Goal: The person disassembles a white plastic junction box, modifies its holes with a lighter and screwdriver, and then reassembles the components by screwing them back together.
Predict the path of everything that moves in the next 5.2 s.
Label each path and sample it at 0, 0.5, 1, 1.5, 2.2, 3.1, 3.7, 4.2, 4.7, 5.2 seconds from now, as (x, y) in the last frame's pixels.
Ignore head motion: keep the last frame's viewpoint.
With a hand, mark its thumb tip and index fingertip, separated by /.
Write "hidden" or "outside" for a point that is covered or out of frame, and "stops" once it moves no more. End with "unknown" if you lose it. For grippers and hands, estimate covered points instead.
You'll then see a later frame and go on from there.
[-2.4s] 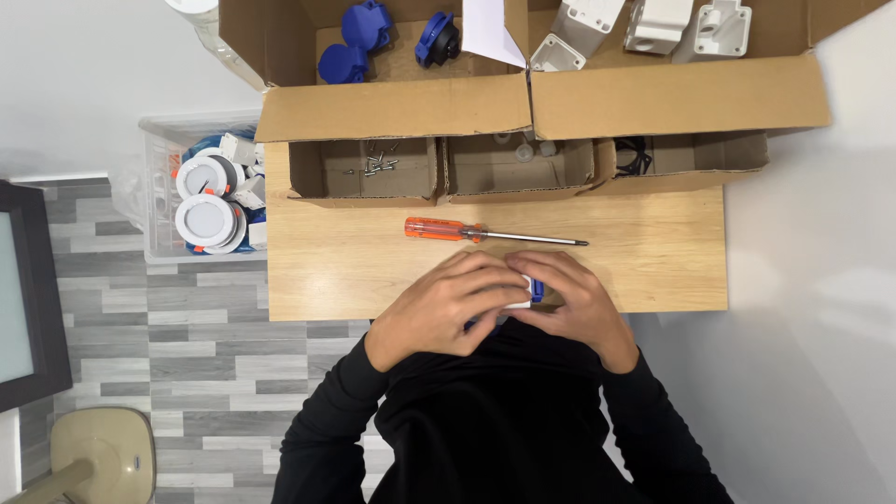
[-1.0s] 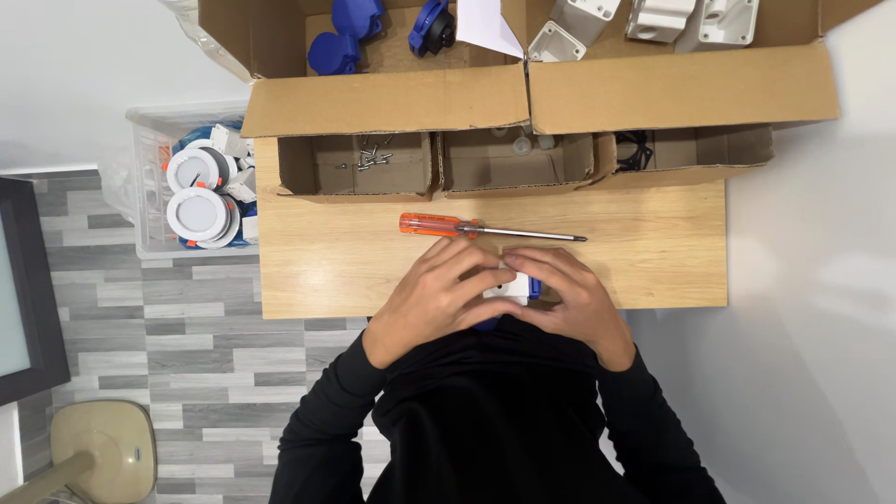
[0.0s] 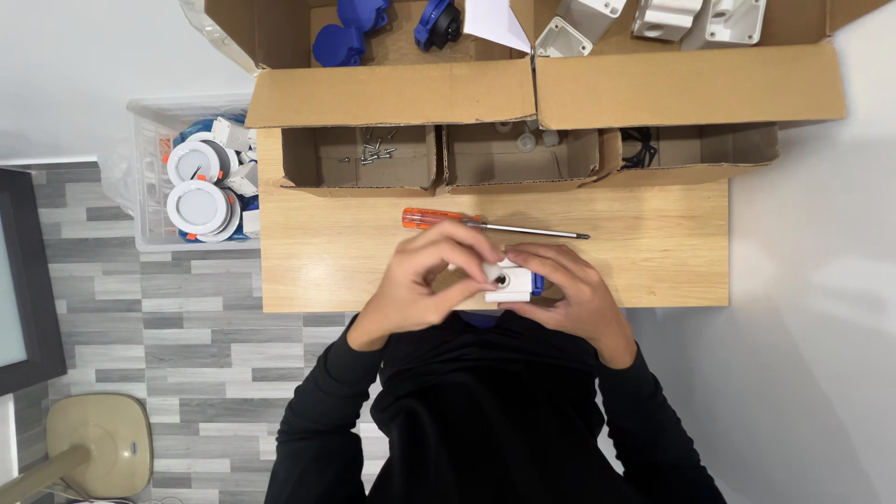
white junction box with blue cover: (512, 283) (510, 281) (511, 281) (512, 278) (514, 283) (527, 284) (474, 247) stops
orange-handled screwdriver: (483, 225) (483, 225) (483, 225) (483, 225) (495, 238) (600, 305) (643, 277) (620, 270) (613, 278) (610, 274)
small white plastic plug: (493, 272) (434, 215) (475, 180) (487, 130) stops
left hand: (495, 287)/(491, 279) (408, 197)/(449, 208) (488, 190)/(479, 187) (473, 223)/(495, 229) (476, 252)/(488, 233) (599, 332)/(590, 289) (502, 271)/(497, 236) stops
right hand: (502, 301)/(509, 254) (500, 302)/(507, 255) (500, 301)/(508, 255) (501, 299)/(510, 254) (519, 326)/(540, 269) (658, 325)/(661, 303) (734, 284)/(724, 275) (702, 276)/(698, 268) (678, 268)/(667, 294) (654, 296)/(670, 278)

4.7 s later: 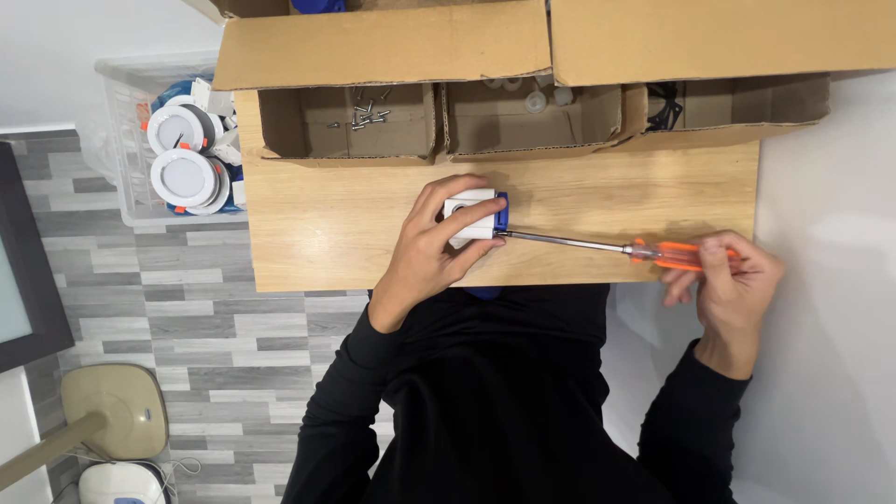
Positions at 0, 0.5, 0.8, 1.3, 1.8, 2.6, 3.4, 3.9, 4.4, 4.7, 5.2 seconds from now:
right hand: (703, 237)/(688, 265) (674, 267)/(693, 248) (690, 232)/(663, 240) (675, 269)/(681, 240) (674, 267)/(684, 253) (663, 278)/(685, 259) (690, 241)/(667, 241) (673, 272)/(688, 261) (681, 262)/(681, 250) (670, 277)/(693, 260) (674, 267)/(691, 260)

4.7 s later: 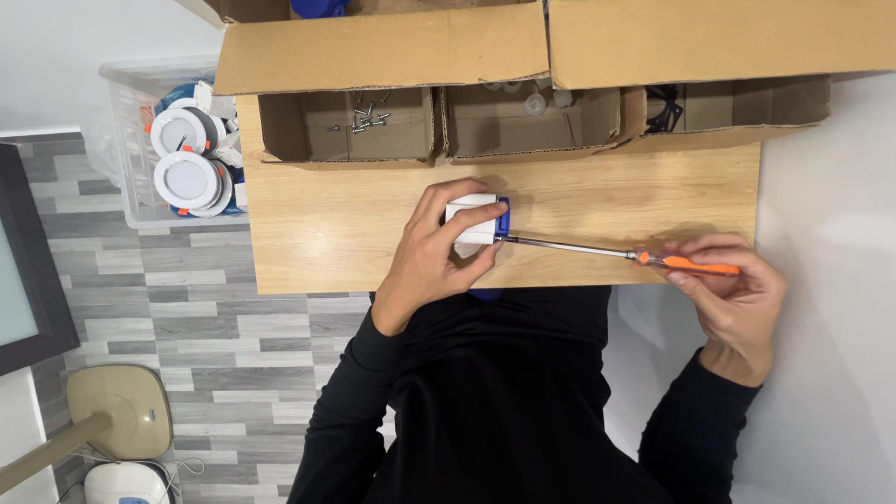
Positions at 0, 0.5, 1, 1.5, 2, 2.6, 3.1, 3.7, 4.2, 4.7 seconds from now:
orange-handled screwdriver: (634, 256) (632, 257) (630, 258) (639, 261) (654, 264) (670, 251) (656, 238) (643, 252) (634, 254) (626, 256)
left hand: (502, 238)/(502, 207) (502, 239)/(503, 206) (496, 239)/(503, 206) (504, 238)/(502, 208) (501, 245)/(491, 229) (476, 233)/(457, 211) (510, 257)/(490, 200) (500, 247)/(487, 220) (505, 250)/(502, 212) (510, 255)/(504, 215)
right hand: (670, 280)/(694, 263) (675, 270)/(691, 263) (667, 273)/(680, 260) (675, 286)/(697, 278) (697, 289)/(725, 284) (748, 258)/(742, 253) (732, 264)/(727, 250) (731, 261)/(717, 254) (716, 262)/(707, 252) (678, 271)/(685, 255)

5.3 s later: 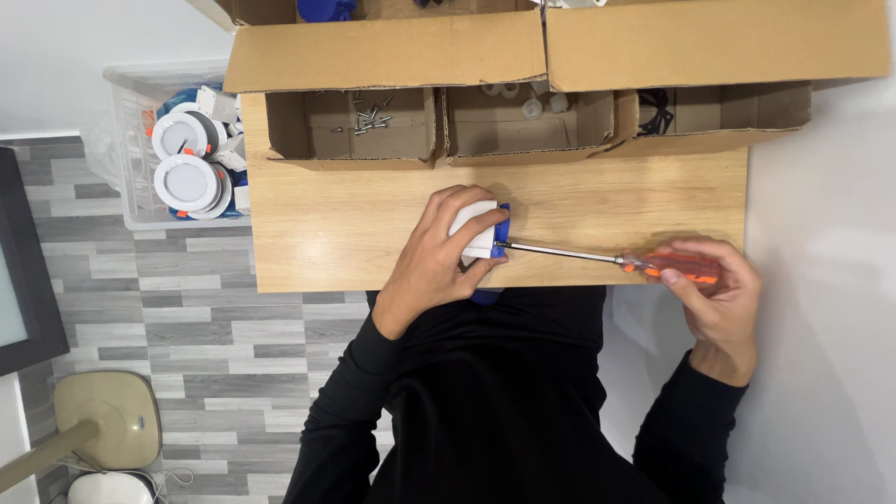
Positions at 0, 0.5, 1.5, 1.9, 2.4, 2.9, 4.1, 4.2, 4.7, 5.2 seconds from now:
right hand: (664, 272)/(678, 247) (665, 267)/(665, 258) (671, 277)/(665, 247) (658, 281)/(670, 267) (666, 266)/(665, 262) (675, 258)/(657, 266) (674, 268)/(668, 247) (675, 255)/(660, 255) (682, 263)/(664, 249) (651, 293)/(667, 250)

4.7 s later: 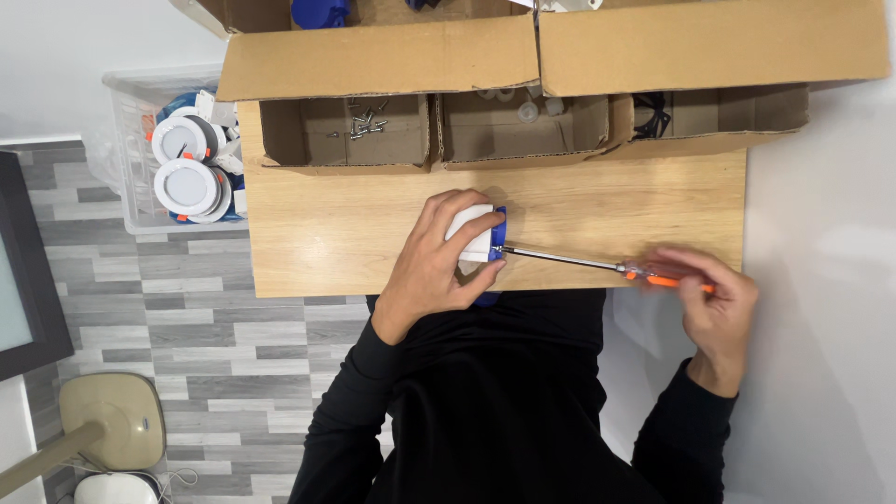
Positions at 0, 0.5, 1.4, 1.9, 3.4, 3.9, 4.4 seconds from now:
orange-handled screwdriver: (620, 267) (621, 267) (636, 269) (642, 263) (655, 266) (644, 266) (637, 266)
small metal screw: (497, 249) (498, 249) (515, 248) (472, 219) hidden hidden hidden
left hand: (503, 257)/(501, 217) (502, 257)/(502, 217) (514, 252)/(515, 245) (472, 226)/(461, 216) (513, 257)/(497, 229) (515, 261)/(504, 242) (515, 261)/(510, 239)
right hand: (680, 266)/(662, 252) (648, 297)/(665, 253) (676, 295)/(690, 291) (685, 288)/(702, 284) (735, 268)/(728, 265) (721, 271)/(720, 267) (711, 271)/(713, 263)

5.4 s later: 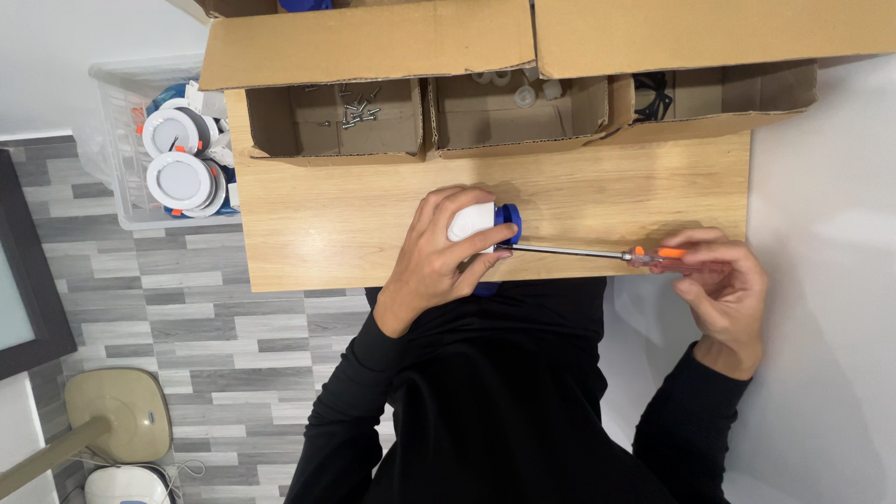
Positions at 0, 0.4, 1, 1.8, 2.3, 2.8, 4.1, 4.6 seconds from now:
right hand: (679, 283)/(687, 258) (668, 273)/(677, 258) (674, 256)/(672, 247) (665, 273)/(683, 255) (667, 276)/(681, 260) (675, 260)/(673, 249) (669, 268)/(677, 255) (677, 258)/(674, 249)

